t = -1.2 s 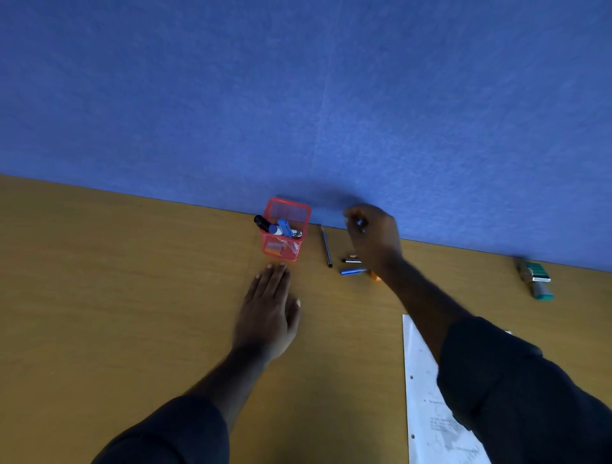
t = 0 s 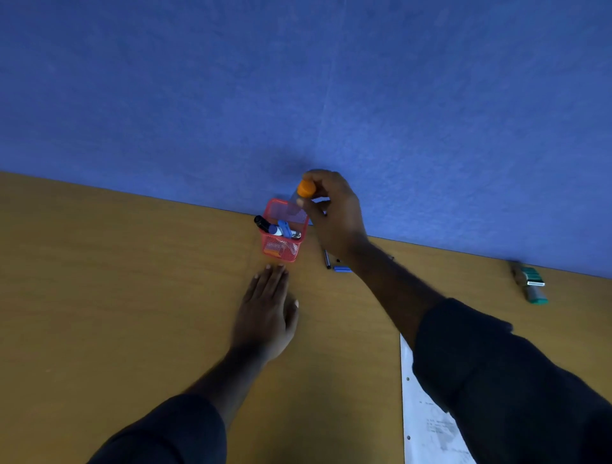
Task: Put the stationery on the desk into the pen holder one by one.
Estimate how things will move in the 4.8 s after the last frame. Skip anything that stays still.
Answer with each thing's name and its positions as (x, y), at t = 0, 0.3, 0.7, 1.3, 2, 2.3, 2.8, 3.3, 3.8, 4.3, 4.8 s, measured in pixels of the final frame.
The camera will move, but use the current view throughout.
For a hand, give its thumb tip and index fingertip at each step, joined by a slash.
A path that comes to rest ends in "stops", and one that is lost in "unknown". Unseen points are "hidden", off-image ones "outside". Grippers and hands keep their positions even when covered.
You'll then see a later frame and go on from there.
glue bottle with orange cap: (303, 192) (286, 203) (279, 216) stops
black ballpoint pen: (326, 257) (326, 257) (326, 257) (326, 257) (324, 255) (383, 226) (370, 255) (364, 262) (351, 211) (297, 222) hidden
right hand: (305, 201)/(306, 183) (289, 211)/(285, 193) (312, 205)/(302, 191) (378, 262)/(369, 253) (324, 260)/(323, 254) (371, 236)/(370, 233) (369, 253)/(358, 254) (362, 270)/(359, 261) (341, 210)/(346, 215) (302, 220)/(300, 218) (329, 215)/(331, 219)

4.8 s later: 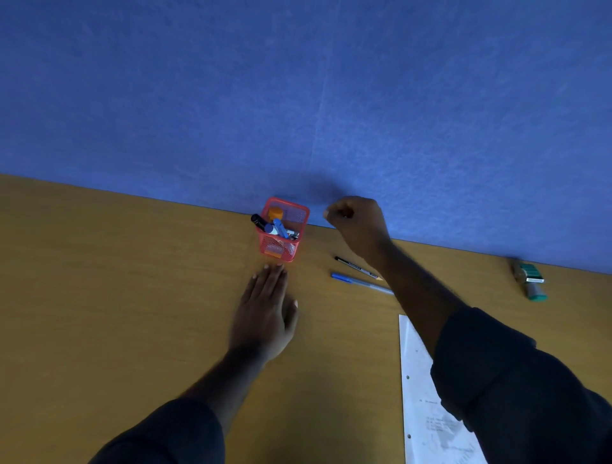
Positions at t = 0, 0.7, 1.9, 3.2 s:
black pen with pale tip: (359, 268) (354, 251) (293, 230) hidden
blue ballpoint pen: (363, 283) (363, 283) (363, 283) (333, 218)
right hand: (327, 213)/(328, 218) (366, 257)/(363, 258) (294, 220)/(294, 225) (336, 202)/(339, 185)

